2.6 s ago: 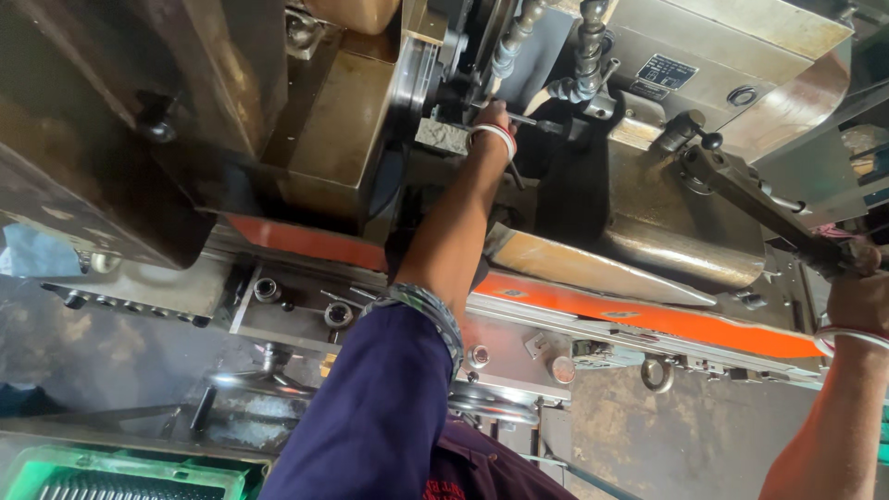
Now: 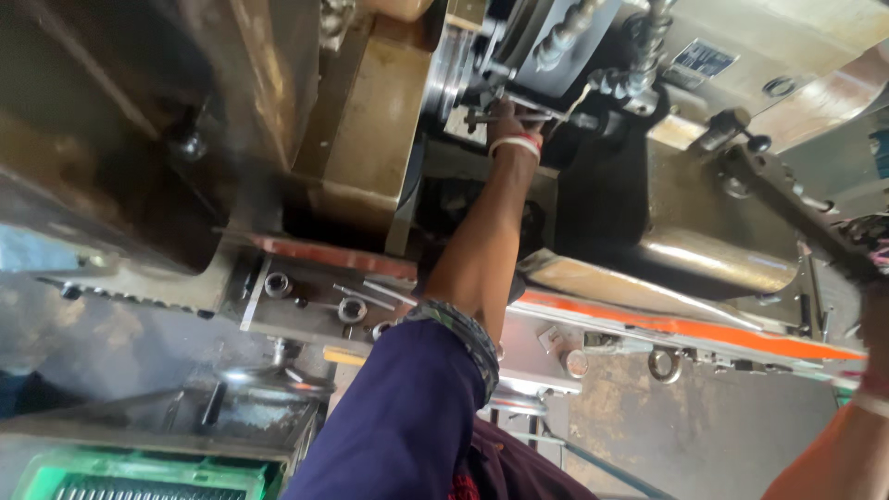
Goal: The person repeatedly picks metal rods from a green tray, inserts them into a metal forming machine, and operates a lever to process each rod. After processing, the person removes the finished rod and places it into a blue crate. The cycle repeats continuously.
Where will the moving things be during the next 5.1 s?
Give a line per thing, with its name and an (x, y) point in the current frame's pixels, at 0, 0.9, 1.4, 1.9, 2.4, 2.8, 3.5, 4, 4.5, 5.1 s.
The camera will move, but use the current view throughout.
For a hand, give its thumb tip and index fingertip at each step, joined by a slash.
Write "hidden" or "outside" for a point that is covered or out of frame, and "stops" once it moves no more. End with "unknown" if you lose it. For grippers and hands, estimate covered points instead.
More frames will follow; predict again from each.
steel rod: (514, 119) (546, 103) (153, 328) (134, 412) (128, 495) outside outside hidden hidden hidden
steel rod: (533, 107) (524, 117) (515, 127) hidden hidden hidden hidden hidden hidden hidden
small ball-tipped control lever: hidden (347, 298) (331, 315) stops
left hand: (500, 87)/(500, 82) (568, 113)/(572, 98) (147, 318)/(160, 318) (108, 391)/(134, 410) (123, 460)/(139, 477) outside outside outside outside (129, 498)/(149, 493)
right hand: (863, 288)/(876, 275) (412, 351)/(407, 334) (303, 350)/(303, 325) (159, 397)/(176, 420) outside/(150, 495) outside outside/(260, 495) (250, 444)/(257, 439) outside outside

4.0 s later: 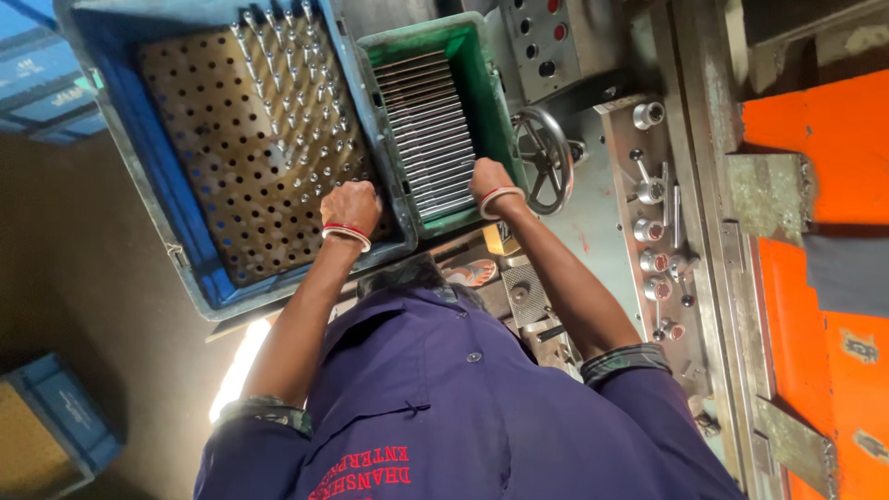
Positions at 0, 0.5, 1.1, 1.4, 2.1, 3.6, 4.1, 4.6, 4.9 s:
steel rod: hidden (430, 154) (486, 169) (490, 136) (472, 186) (650, 94) outside (882, 236) hidden
left hand: (372, 190)/(365, 197) (407, 124)/(397, 150) (473, 107)/(482, 120) (525, 137)/(510, 137) (533, 158)/(511, 183) (727, 18)/(716, 19) outside outside outside
right hand: (481, 174)/(481, 176) (455, 173)/(449, 178) (501, 209)/(514, 198) (527, 204)/(524, 213) (526, 213)/(528, 219) (682, 475)/(693, 480) outside outside outside

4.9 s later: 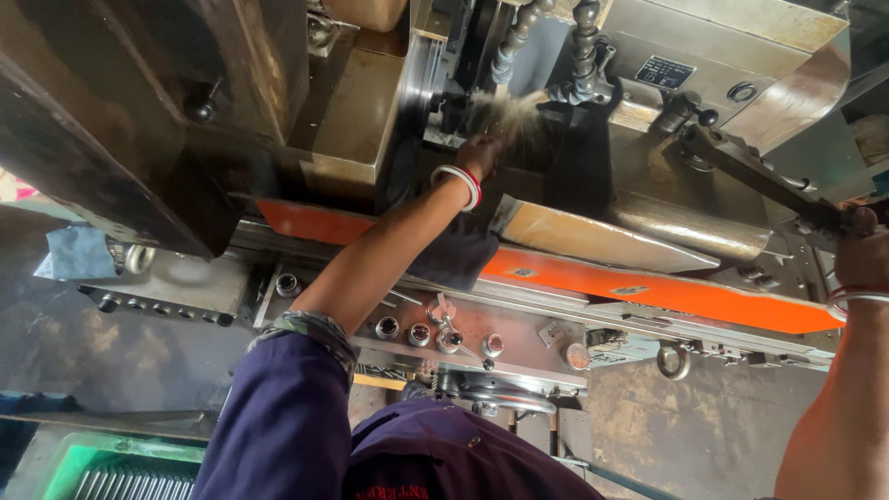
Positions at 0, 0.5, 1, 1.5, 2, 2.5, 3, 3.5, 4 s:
long metal tailstock lever: (767, 181) (766, 184) (767, 182) (770, 185) (773, 193) (757, 194) (752, 190) stops
steel rod: hidden hidden hidden (523, 110) (523, 110) (519, 113) (498, 110) stops
steel rod: hidden hidden hidden (526, 162) (518, 163) (498, 167) (486, 159) (483, 157) (474, 154)
left hand: (508, 133)/(504, 136) (509, 154)/(507, 158) (507, 148)/(504, 150) (520, 82)/(528, 100) (506, 82)/(511, 97) (498, 95)/(496, 116) (480, 98)/(484, 110) (465, 98)/(479, 107) (458, 90)/(463, 111)
right hand: (860, 204)/(862, 233) (852, 205)/(836, 208) (862, 202)/(845, 208) (872, 215)/(864, 232) (877, 239)/(864, 258) (858, 234)/(857, 280) (845, 227)/(843, 276) (840, 225)/(836, 273) (832, 227)/(833, 268)

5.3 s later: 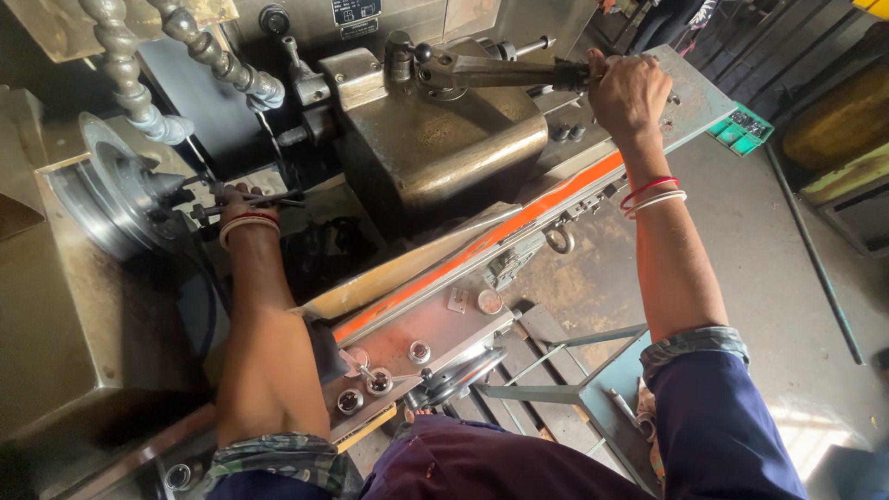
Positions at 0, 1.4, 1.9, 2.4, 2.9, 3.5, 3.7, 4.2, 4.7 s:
long metal tailstock lever: (511, 72) (516, 74) (514, 73) (510, 73) (543, 60) (539, 62) (539, 62) (525, 66) (513, 83)
steel rod: (253, 204) (231, 187) (231, 185) (234, 180) (244, 183) (245, 174) stops
steel rod: (267, 199) (249, 169) (248, 167) (246, 165) (270, 161) (267, 149) (265, 147) (265, 143) (259, 149)
left hand: (221, 179)/(234, 179) (196, 169)/(205, 160) (196, 170)/(203, 162) (190, 162)/(203, 152) (227, 158)/(232, 153) (218, 156)/(226, 145) stops
right hand: (591, 51)/(608, 88) (595, 52)/(612, 83) (594, 52)/(612, 86) (601, 52)/(615, 81) (628, 45)/(632, 70) (627, 43)/(638, 68) (625, 41)/(641, 68) (612, 67)/(640, 74) (607, 71)/(632, 100)

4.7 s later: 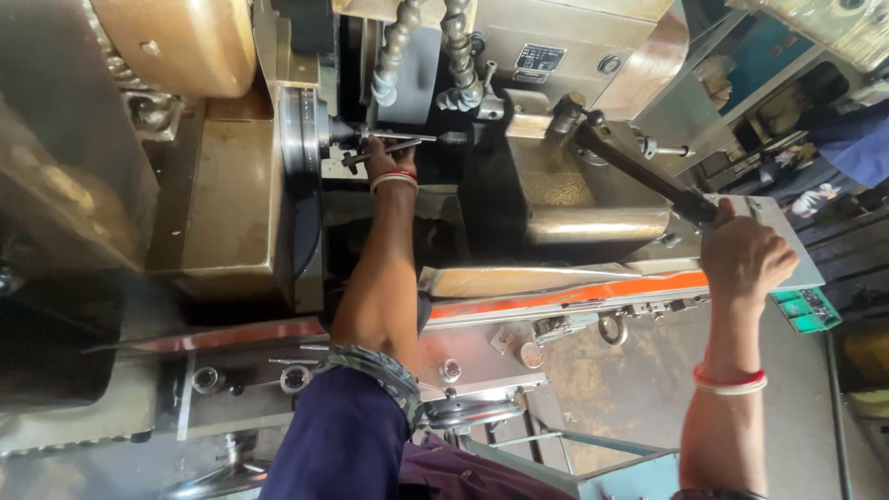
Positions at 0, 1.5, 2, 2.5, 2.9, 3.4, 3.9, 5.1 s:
long metal tailstock lever: (646, 174) (673, 181) (673, 181) (673, 181) (673, 181) hidden hidden hidden
steel rod: (386, 150) hidden outside hidden hidden hidden outside outside
small ball-tipped control lever: hidden (266, 385) (288, 385) (269, 393) stops
left hand: (364, 127)/(374, 123) (192, 363)/(176, 379) outside outside (212, 473)/(223, 485) outside outside outside
right hand: (735, 199)/(746, 233) (277, 389)/(264, 363) (272, 383)/(260, 347) outside outside outside outside outside

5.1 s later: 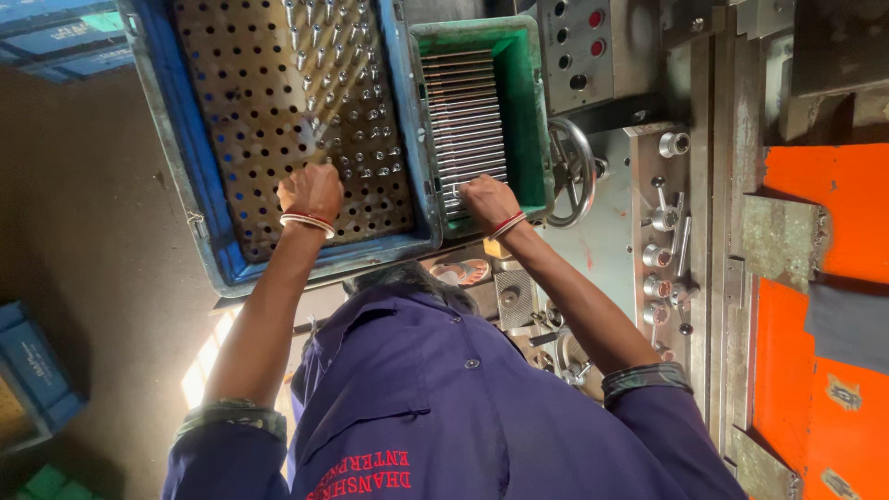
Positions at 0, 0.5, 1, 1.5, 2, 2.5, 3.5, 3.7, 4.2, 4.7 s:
steel rod: hidden (437, 158) (521, 183) (526, 136) (484, 207) (547, 179) (450, 129) (533, 127) outside outside
left hand: (332, 176)/(327, 183) (410, 138)/(401, 149) (513, 126)/(518, 137) (561, 133)/(561, 133) (575, 169)/(558, 187) (604, 180)/(582, 197) (508, 87)/(503, 94) (593, 79)/(589, 82) outside outside
right hand: (471, 196)/(471, 196) (469, 183)/(475, 167) (552, 216)/(555, 222) (527, 234)/(542, 234) (567, 232)/(574, 222) (548, 240)/(532, 260) (521, 377)/(511, 390) (567, 403)/(564, 411) outside outside

